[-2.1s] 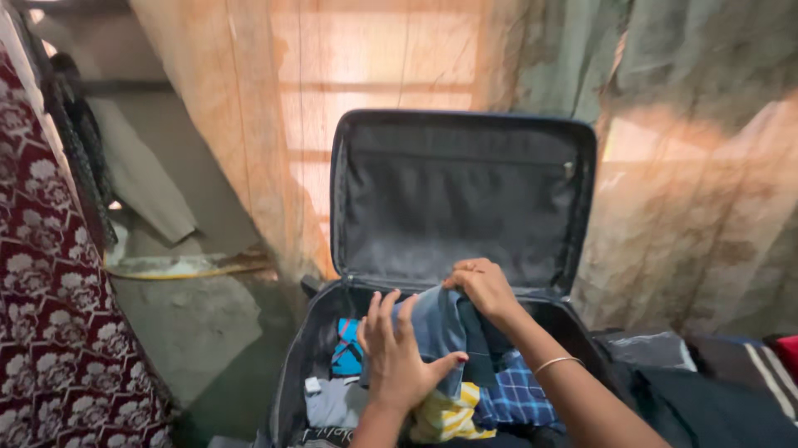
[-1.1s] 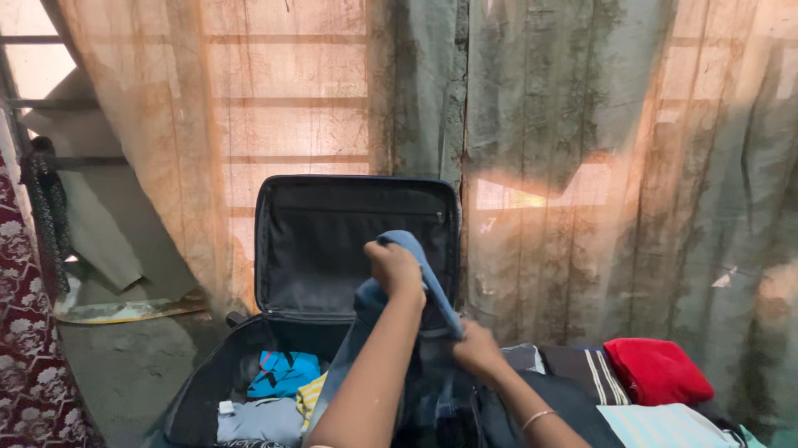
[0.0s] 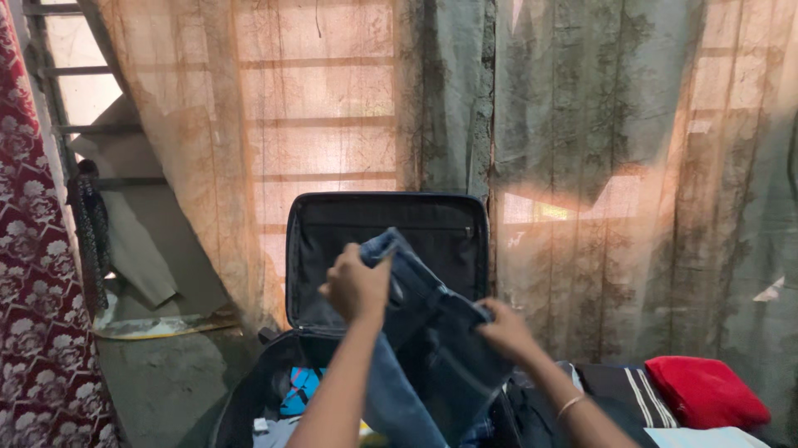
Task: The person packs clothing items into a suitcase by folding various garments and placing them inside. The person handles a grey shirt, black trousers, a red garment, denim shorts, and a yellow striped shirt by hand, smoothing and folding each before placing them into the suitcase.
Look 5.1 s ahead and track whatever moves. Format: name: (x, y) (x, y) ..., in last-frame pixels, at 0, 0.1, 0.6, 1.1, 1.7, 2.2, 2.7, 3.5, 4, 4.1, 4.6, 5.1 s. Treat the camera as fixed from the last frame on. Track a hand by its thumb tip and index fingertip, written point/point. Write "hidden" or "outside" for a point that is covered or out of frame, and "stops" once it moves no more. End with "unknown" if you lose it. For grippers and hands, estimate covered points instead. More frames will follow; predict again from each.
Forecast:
blue denim shorts: (430, 342) (430, 342) (441, 335) (434, 339) (427, 359) (443, 346) (433, 360) (429, 333) (429, 316) (430, 320) (441, 326) (440, 327)
left hand: (393, 253)/(367, 256) (378, 256)/(355, 258) (395, 256)/(374, 272) (446, 271)/(411, 257) (413, 246)/(375, 237) (387, 316)/(400, 339) (404, 295)/(408, 291) (381, 291)/(372, 268) (380, 275)/(384, 273) (372, 268)/(378, 269) (384, 289)/(384, 305) (376, 287)/(396, 284)
right hand: (478, 330)/(473, 310) (484, 311)/(478, 293) (486, 279)/(483, 283) (466, 226)/(432, 245) (419, 312)/(433, 271) (452, 250)/(446, 266) (472, 318)/(506, 283) (472, 293)/(484, 253) (473, 274)/(495, 243) (477, 279)/(498, 248) (484, 302)/(496, 255) (487, 276)/(488, 272)

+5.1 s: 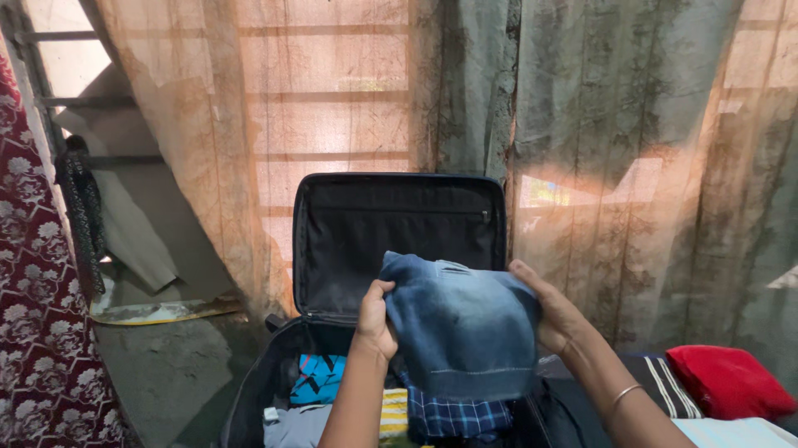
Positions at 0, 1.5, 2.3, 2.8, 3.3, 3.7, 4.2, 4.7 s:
blue denim shorts: (461, 324) (454, 305) (462, 319) (457, 321) (466, 322) (516, 316) (557, 313) (576, 301)
left hand: (392, 281)/(413, 277) (402, 260)/(393, 253) (423, 303)/(393, 290) (418, 306)/(423, 314) (437, 299)/(413, 286) (487, 328)/(457, 302) (500, 320)/(509, 315) (560, 272)/(561, 283)
right hand: (514, 271)/(511, 264) (498, 273)/(511, 254) (499, 294)/(496, 286) (483, 314)/(483, 305) (499, 328)/(507, 324) (560, 337)/(560, 307) (608, 324)/(594, 309) (638, 348)/(618, 324)

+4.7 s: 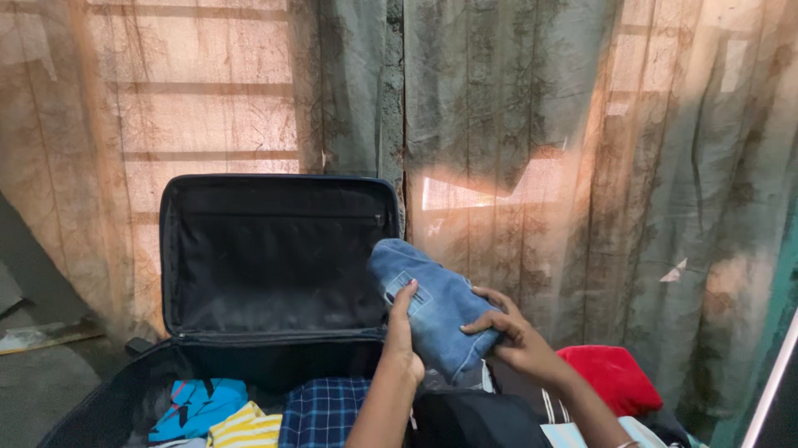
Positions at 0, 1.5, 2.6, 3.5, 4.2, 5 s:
blue denim shorts: (436, 307) (504, 337) (588, 412) (582, 421) (594, 417) (594, 417)
yellow and white striped shirt: (246, 429) (246, 429) (246, 429) (246, 429) (246, 429) (271, 443)
left hand: (415, 280)/(430, 288) (454, 305)/(442, 327) (584, 422)/(552, 385) (561, 407)/(545, 385) (477, 371)/(463, 356) (248, 443)/(239, 440)
right hand: (492, 352)/(473, 330) (549, 339)/(557, 324) (607, 383)/(616, 387) (567, 387)/(581, 368) (505, 352)/(512, 346) (269, 427)/(273, 408)

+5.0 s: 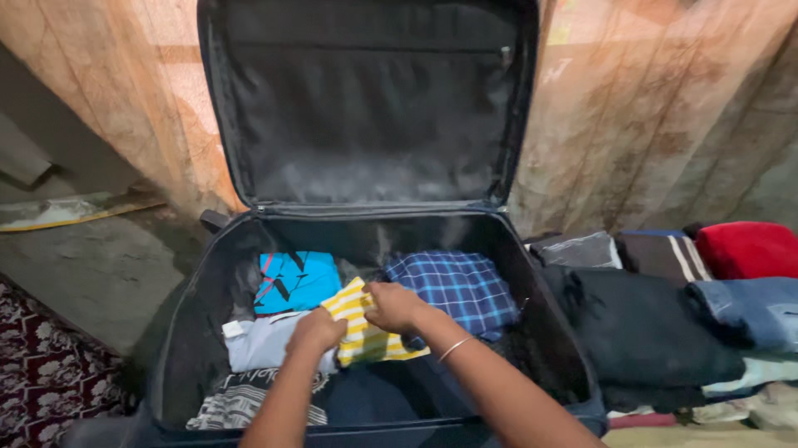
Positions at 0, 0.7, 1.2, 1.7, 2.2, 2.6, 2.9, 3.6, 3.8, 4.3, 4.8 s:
yellow and white striped shirt: (368, 326) (404, 253) (507, 258) (661, 266) outside outside (786, 288) (736, 273) (742, 288) (690, 256) (657, 235)
left hand: (342, 324)/(329, 319) (389, 271)/(374, 256) (519, 165)/(486, 164) (632, 139)/(653, 136) (790, 201)/(784, 203) (736, 169)/(691, 165) (677, 162)/(647, 181) (649, 148)/(652, 169) (714, 150)/(696, 139) (665, 210)/(680, 192) (594, 150)/(579, 118)
right hand: (369, 315)/(366, 294) (411, 218)/(414, 218) (544, 104)/(543, 117) (740, 137)/(703, 141) outside outside outside outside outside/(739, 232) outside (794, 243)/(725, 222)

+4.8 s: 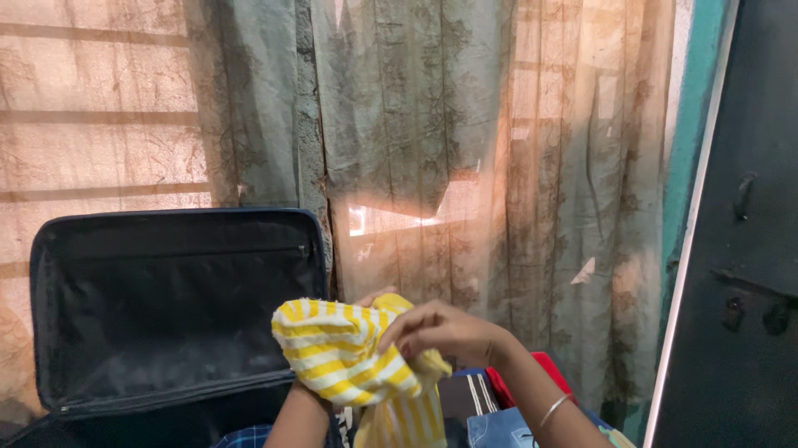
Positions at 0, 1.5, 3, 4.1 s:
yellow and white striped shirt: (372, 358) (432, 388) (437, 372) (389, 387)
left hand: (351, 308)/(343, 288) (412, 342)/(423, 275) (397, 304)/(425, 315) (404, 347)/(405, 327)
right hand: (417, 348)/(390, 342) (417, 331)/(412, 307) (440, 279)/(421, 302) (455, 278)/(441, 273)

